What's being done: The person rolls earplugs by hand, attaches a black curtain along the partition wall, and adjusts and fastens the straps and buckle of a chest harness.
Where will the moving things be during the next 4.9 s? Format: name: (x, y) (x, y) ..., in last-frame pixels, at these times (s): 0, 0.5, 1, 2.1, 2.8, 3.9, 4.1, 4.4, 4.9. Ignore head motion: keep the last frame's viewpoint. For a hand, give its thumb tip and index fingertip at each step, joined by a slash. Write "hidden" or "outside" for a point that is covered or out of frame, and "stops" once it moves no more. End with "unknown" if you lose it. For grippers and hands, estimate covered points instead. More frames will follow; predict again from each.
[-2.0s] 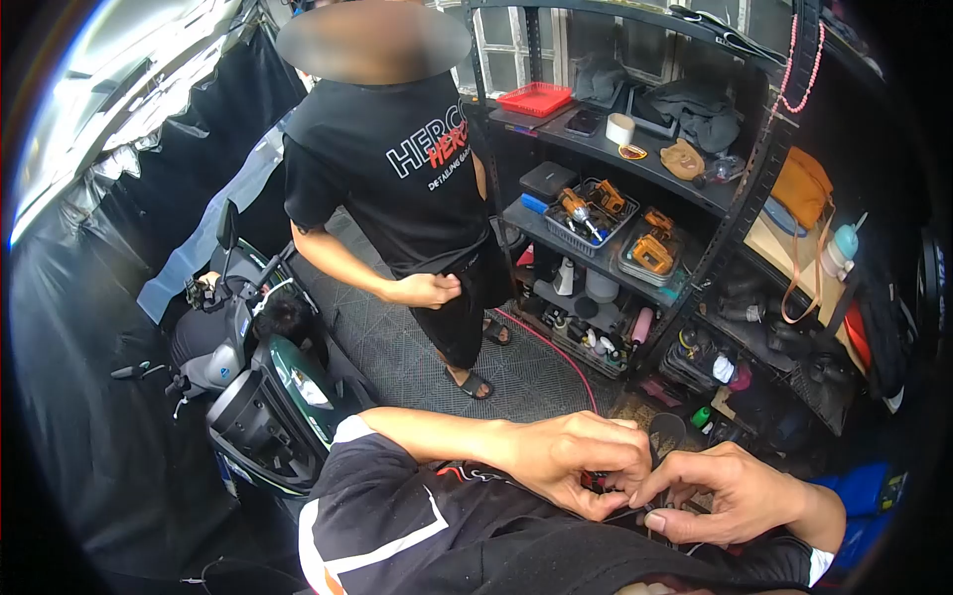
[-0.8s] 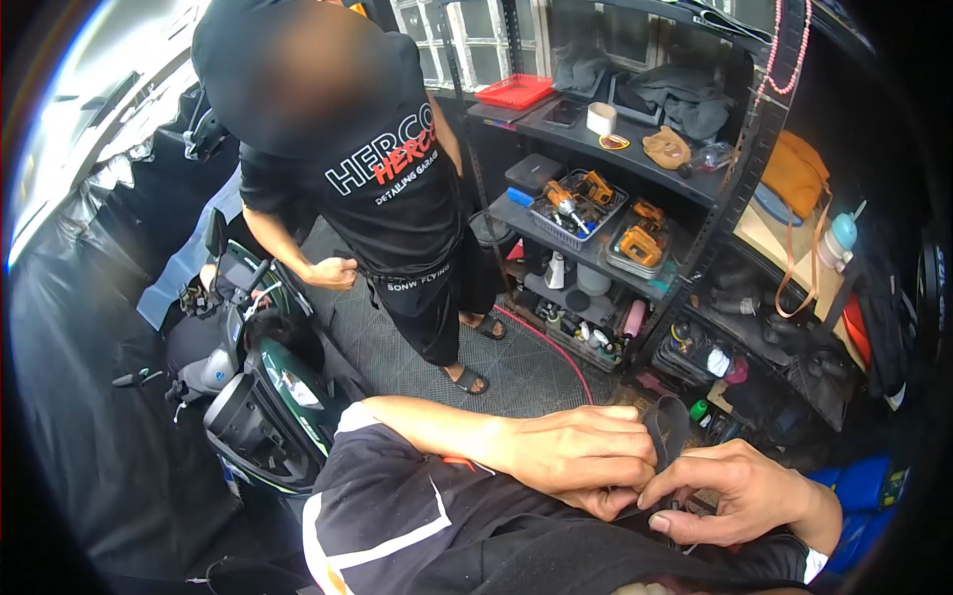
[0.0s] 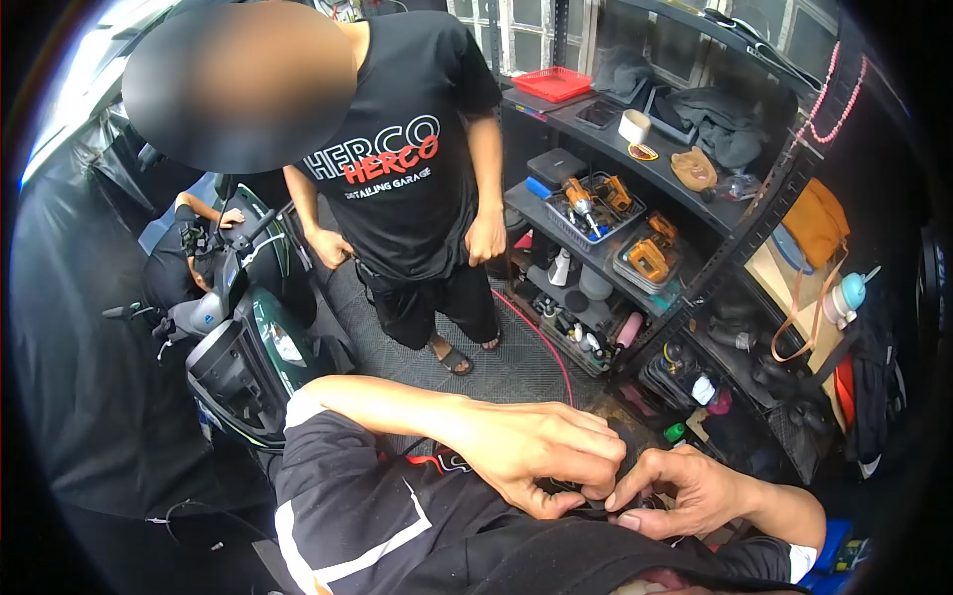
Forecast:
left hand: (580, 499)/(587, 492) (611, 504)/(619, 487) (648, 512)/(649, 504) (605, 309)/(593, 283) (538, 185)/(535, 166) (649, 208)/(632, 193) (640, 191)/(628, 177) (604, 172)/(589, 158) (629, 195)/(609, 198)
right hand: (622, 525)/(609, 500) (647, 522)/(631, 490) (691, 518)/(673, 506) (653, 325)/(641, 209) (568, 173)/(591, 177) (725, 259)/(736, 284) (744, 256)/(751, 290) (751, 252)/(756, 282) (766, 312)/(747, 302)

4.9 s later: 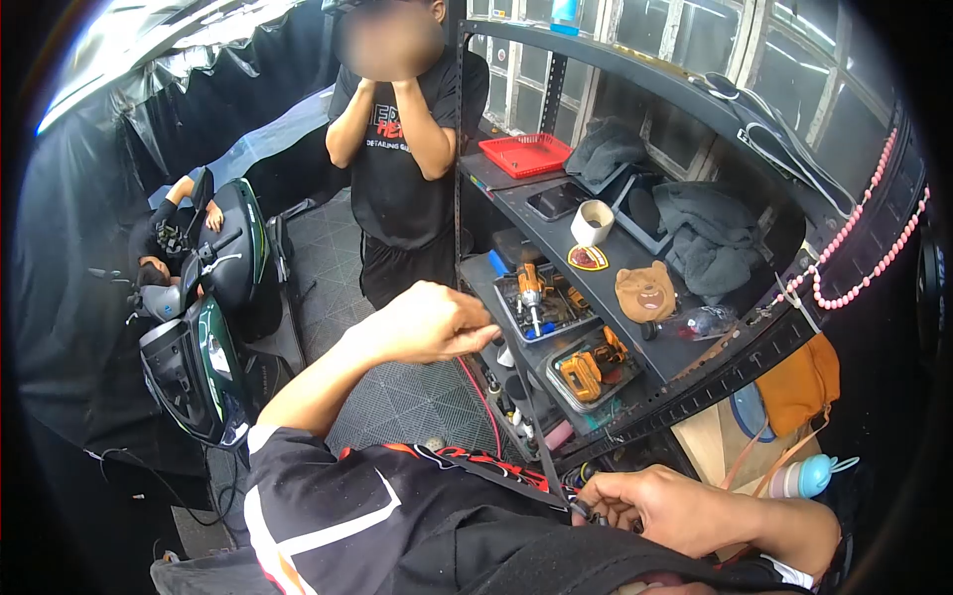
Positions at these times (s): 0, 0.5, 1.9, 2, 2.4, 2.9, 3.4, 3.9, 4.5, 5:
left hand: (491, 335)/(473, 330) (401, 503)/(513, 381) (238, 246)/(260, 302) (298, 233)/(312, 288) (403, 361)/(423, 358) (340, 362)/(369, 359) (313, 386)/(346, 388) (294, 352)/(323, 353) (298, 348)/(331, 350) (233, 294)/(272, 296)
right hand: (591, 548)/(579, 520) (495, 513)/(497, 452) (295, 254)/(266, 232) (351, 242)/(332, 220) (451, 363)/(433, 336) (386, 399)/(366, 351) (336, 405)/(336, 370) (300, 373)/(302, 349) (320, 364)/(318, 329) (311, 305)/(287, 276)

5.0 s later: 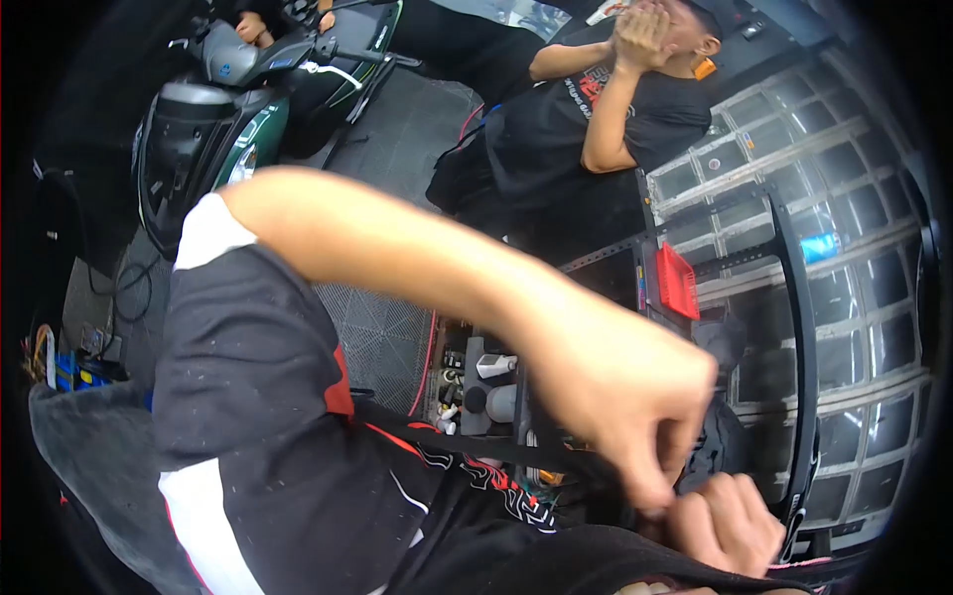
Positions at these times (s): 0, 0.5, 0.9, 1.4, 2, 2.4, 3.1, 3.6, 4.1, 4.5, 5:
left hand: (651, 516)/(635, 489) (583, 528)/(573, 509) (551, 495)/(563, 490) (515, 531)/(538, 523) outside (662, 587)/(649, 585) (684, 532)/(684, 530) (689, 488)/(678, 475) (678, 502)/(679, 490) (668, 521)/(673, 503) (667, 520)/(671, 507)
right hand: (655, 520)/(685, 511) (654, 548)/(683, 530) (581, 511)/(624, 506) (547, 575)/(566, 563) outside outside (672, 561)/(685, 560) (675, 520)/(690, 515) (680, 526)/(695, 525) (672, 542)/(685, 545) (666, 551)/(685, 552)

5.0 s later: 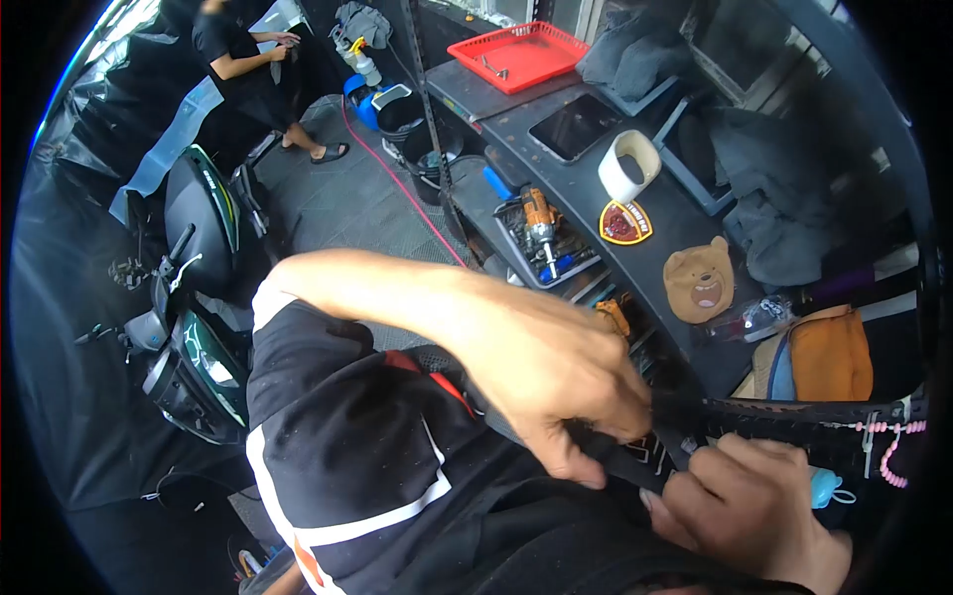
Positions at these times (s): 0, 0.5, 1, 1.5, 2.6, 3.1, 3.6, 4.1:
left hand: (579, 481)/(614, 431) (588, 452)/(630, 445) (616, 409)/(630, 413) (544, 333)/(571, 330) (506, 227)/(495, 230) (483, 245)/(482, 226) (475, 247)/(487, 240) (501, 265)/(503, 253)
right hand: (665, 499)/(694, 503) (666, 504)/(687, 509) (677, 506)/(690, 497) (583, 457)/(613, 456) (433, 264)/(472, 225) (444, 262)/(483, 246) (457, 281)/(494, 257) (508, 310)/(516, 293)

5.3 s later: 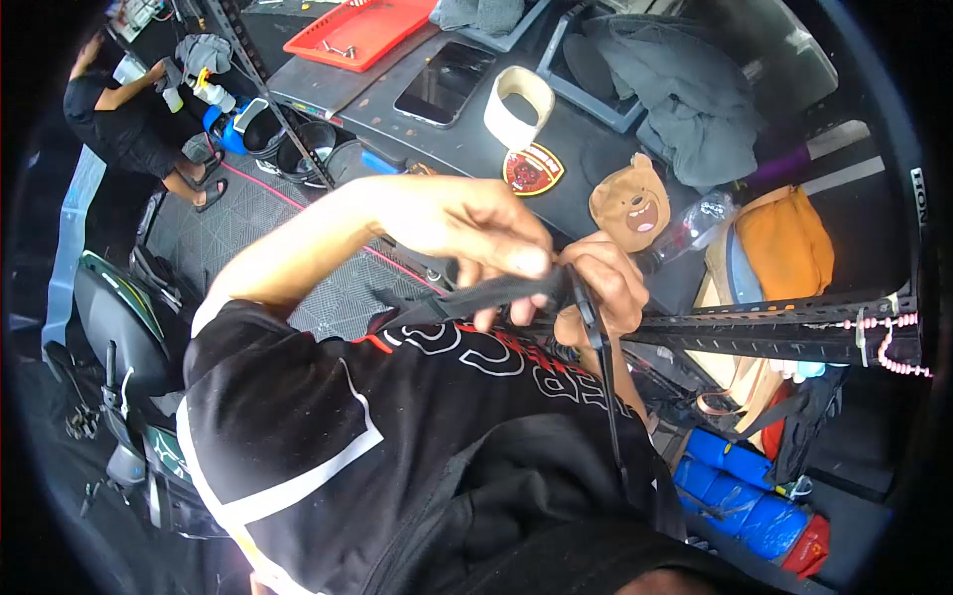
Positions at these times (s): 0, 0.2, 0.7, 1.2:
left hand: (541, 270)/(534, 294) (533, 281)/(545, 284) (590, 270)/(604, 251) (628, 286)/(641, 273)
right hand: (544, 281)/(567, 255) (559, 277)/(575, 256) (651, 354)/(579, 345) (689, 377)/(654, 388)

